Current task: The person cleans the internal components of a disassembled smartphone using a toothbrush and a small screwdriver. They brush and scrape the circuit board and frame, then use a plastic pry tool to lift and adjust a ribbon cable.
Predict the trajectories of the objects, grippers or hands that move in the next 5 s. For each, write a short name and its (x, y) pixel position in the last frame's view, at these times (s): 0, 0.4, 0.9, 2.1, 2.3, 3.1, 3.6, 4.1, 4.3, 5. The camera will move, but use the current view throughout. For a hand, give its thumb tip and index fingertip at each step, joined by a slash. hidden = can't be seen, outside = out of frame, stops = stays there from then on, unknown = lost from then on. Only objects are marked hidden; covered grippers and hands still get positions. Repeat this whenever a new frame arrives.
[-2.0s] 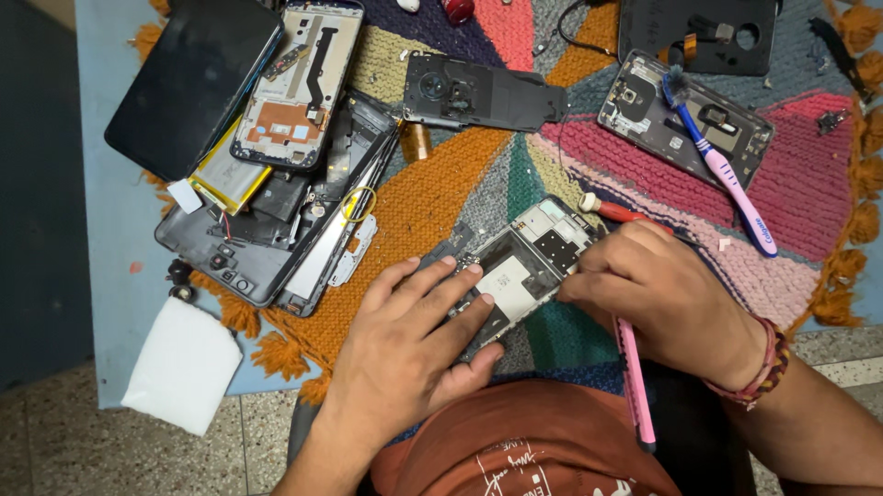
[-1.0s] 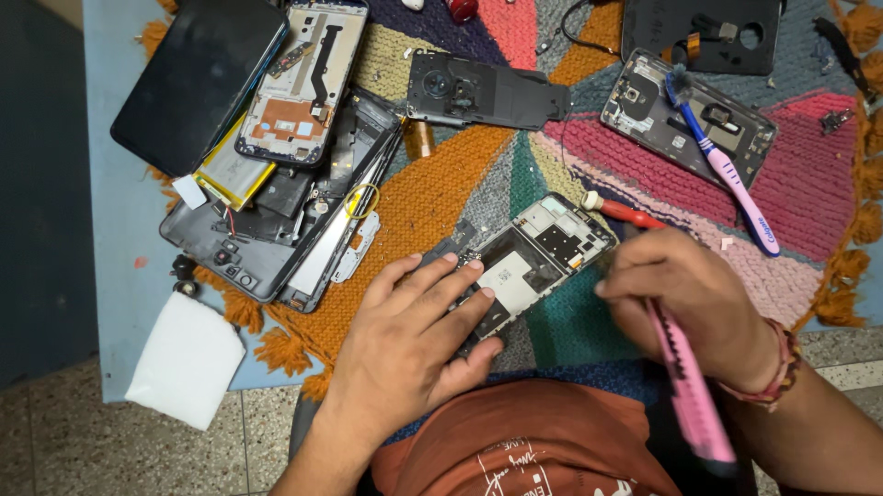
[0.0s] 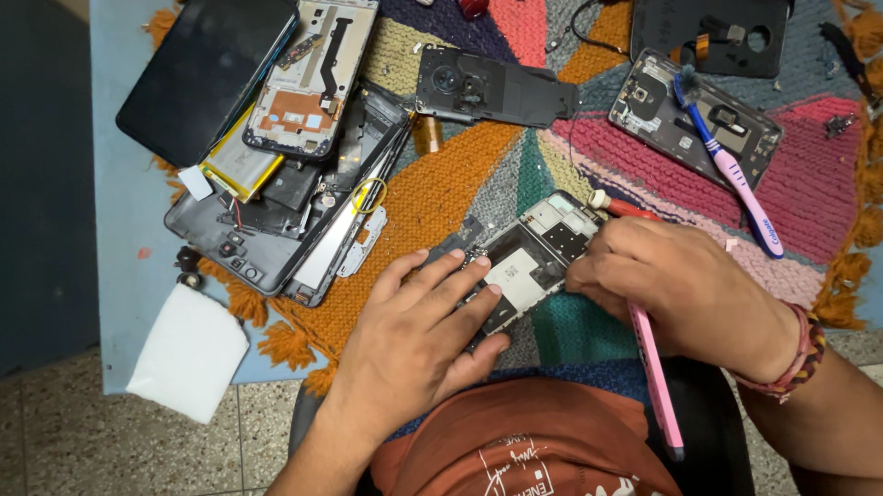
pink utility knife: (653, 366) (650, 366) (648, 367) (645, 359) (661, 349) (658, 354) (722, 374) (654, 381) (641, 376) (671, 361)
right hand: (580, 302)/(577, 281) (589, 301)/(572, 275) (592, 298)/(570, 276) (579, 301)/(583, 277) (587, 296)/(607, 267) (587, 300)/(604, 272) (611, 287)/(608, 272) (606, 278)/(570, 266) (606, 289)/(576, 271) (577, 291)/(581, 272)

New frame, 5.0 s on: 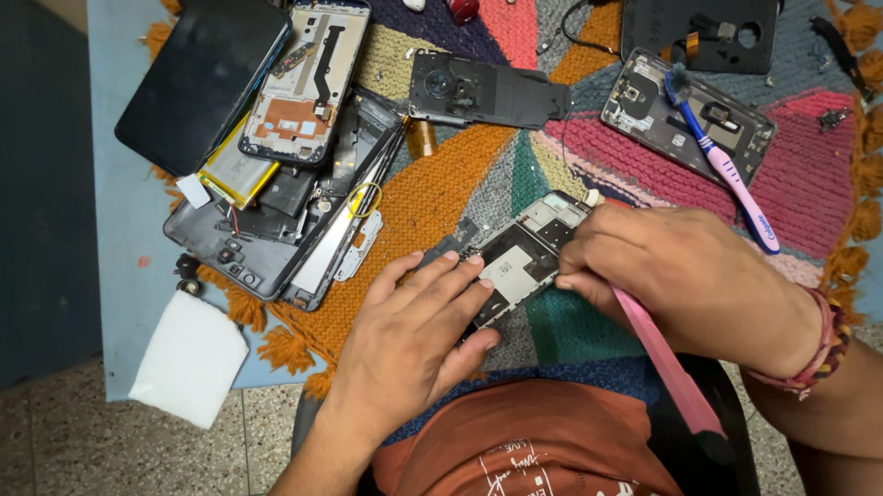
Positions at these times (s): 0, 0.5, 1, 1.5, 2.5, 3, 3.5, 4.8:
pink utility knife: (665, 361) (609, 165) (619, 140) stops
blue and pink toothbrush: (719, 161) (719, 161) (719, 161) (719, 161) (719, 161) (719, 161) (749, 169) (758, 203)
left hand: (492, 338)/(486, 285) (493, 342)/(480, 296) (493, 342)/(479, 293) (491, 341)/(478, 294) (493, 337)/(480, 294) (491, 334)/(477, 289) (491, 333)/(479, 289) (490, 319)/(486, 272)
right hand: (570, 293)/(574, 274) (624, 223)/(637, 171) (753, 76)/(776, 36) (750, 15)/outside (758, 4)/outside (741, 153)/(758, 115) (732, 213)/(742, 162) (712, 225)/(755, 169)

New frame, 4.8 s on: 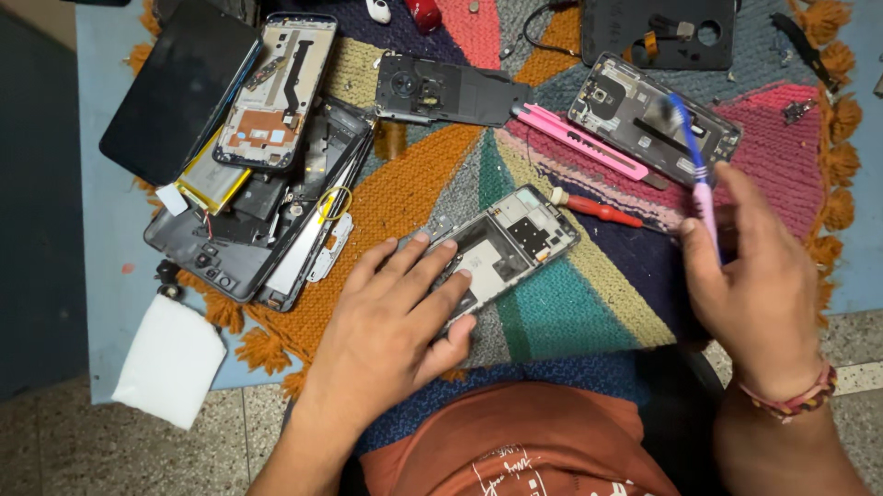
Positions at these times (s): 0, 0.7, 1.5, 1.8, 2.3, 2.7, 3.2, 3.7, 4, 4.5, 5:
blue and pink toothbrush: (704, 197) (671, 196) stops
right hand: (686, 225)/(722, 169) (616, 242)/(626, 205) (549, 281)/(526, 261) (554, 285)/(524, 256) (527, 273)/(525, 246) (526, 270)/(528, 242) (530, 272)/(536, 247) (535, 279)/(534, 248) (540, 278)/(533, 247) (550, 277)/(529, 243) (541, 274)/(534, 244)

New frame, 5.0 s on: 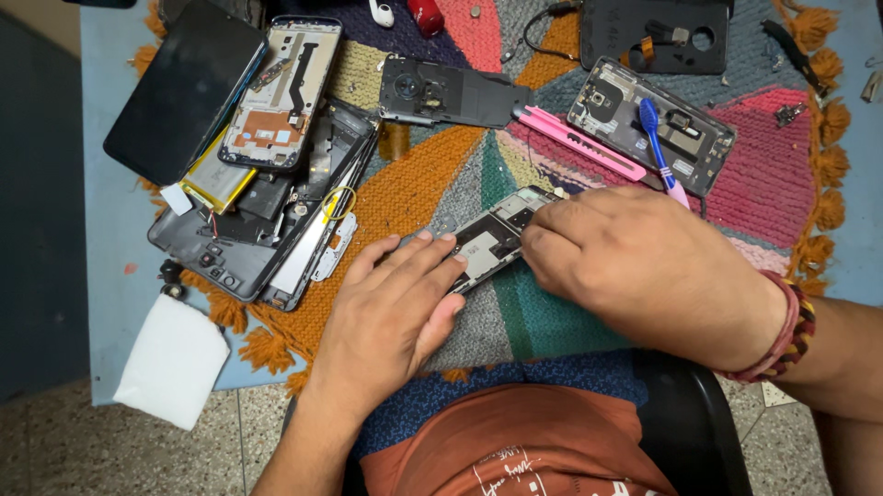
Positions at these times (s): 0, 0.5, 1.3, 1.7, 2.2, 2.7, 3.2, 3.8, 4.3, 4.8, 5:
left hand: (459, 301)/(457, 261) (460, 303)/(459, 260) (463, 305)/(462, 261) (464, 305)/(462, 261) (463, 306)/(463, 260) (463, 305)/(461, 261) (469, 313)/(466, 272) (512, 309)/(498, 274) (516, 295)/(505, 264) stops
right hand: (544, 271)/(537, 241) (547, 272)/(533, 238) (564, 275)/(532, 236) (563, 277)/(530, 235) (566, 281)/(533, 242) (570, 277)/(547, 239) (623, 248)/(618, 213) (616, 246)/(617, 210) stops

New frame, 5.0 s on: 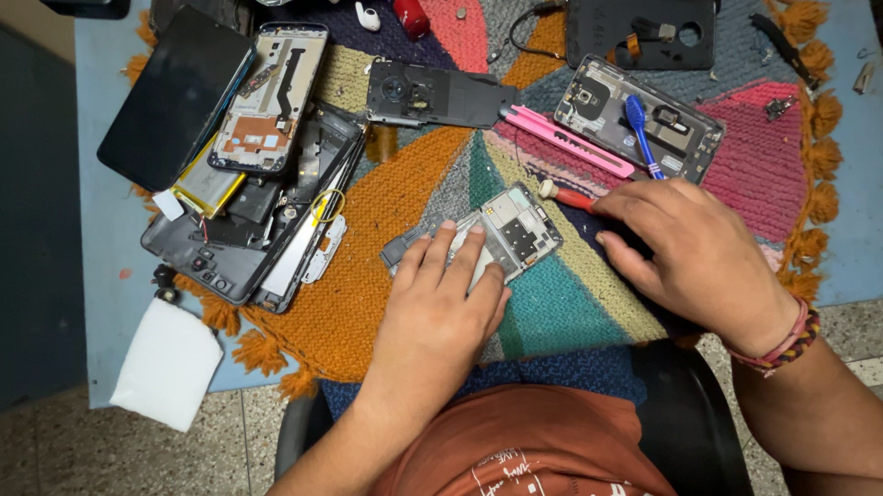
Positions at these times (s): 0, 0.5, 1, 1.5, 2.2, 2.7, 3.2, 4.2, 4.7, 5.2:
blue and pink toothbrush: (655, 172) (655, 172) (655, 172) (683, 191) (647, 183) (647, 183) (653, 197) (659, 208) stops
small red screwdriver: (579, 201) (579, 201) (579, 201) (579, 201) (579, 201) (579, 201) (579, 201) (602, 205) (623, 275) (564, 318)
left hand: (505, 294)/(492, 266) (506, 300)/(491, 265) (494, 311)/(479, 273) (492, 302)/(482, 263) (492, 308)/(482, 264) (493, 316)/(482, 279) (494, 318)/(484, 279) (494, 308)/(474, 263) (492, 308)/(464, 261) (491, 298)/(459, 255)
right hand: (603, 244)/(602, 204) (607, 239)/(603, 206) (613, 232)/(607, 206) (656, 204)/(665, 175) (619, 235)/(627, 211) (619, 232)/(622, 210) (637, 207)/(652, 185) (619, 223)/(633, 187) (619, 278)/(647, 275) (548, 310)/(578, 318)

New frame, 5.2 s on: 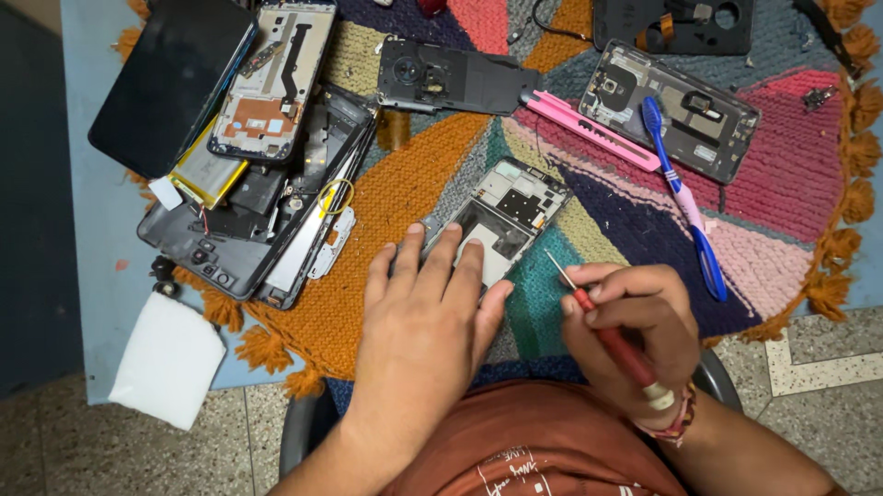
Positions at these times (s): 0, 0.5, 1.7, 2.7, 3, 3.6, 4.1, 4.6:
small red screwdriver: (602, 328) (575, 336) (546, 314) (541, 312) (538, 312) (600, 288) (598, 275) (585, 276)
left hand: (504, 292)/(471, 246) (506, 290)/(471, 246) (496, 300)/(470, 243) (491, 302)/(470, 242) (489, 303)/(470, 241) (487, 311)/(473, 241) (481, 328)/(479, 256) (483, 323)/(476, 259)
right hand: (562, 303)/(594, 313) (538, 304)/(564, 318) (521, 278)/(527, 291) (520, 270)/(520, 287) (518, 283)/(516, 285) (565, 242)/(560, 246) (551, 267)/(557, 234) (543, 273)/(544, 245)

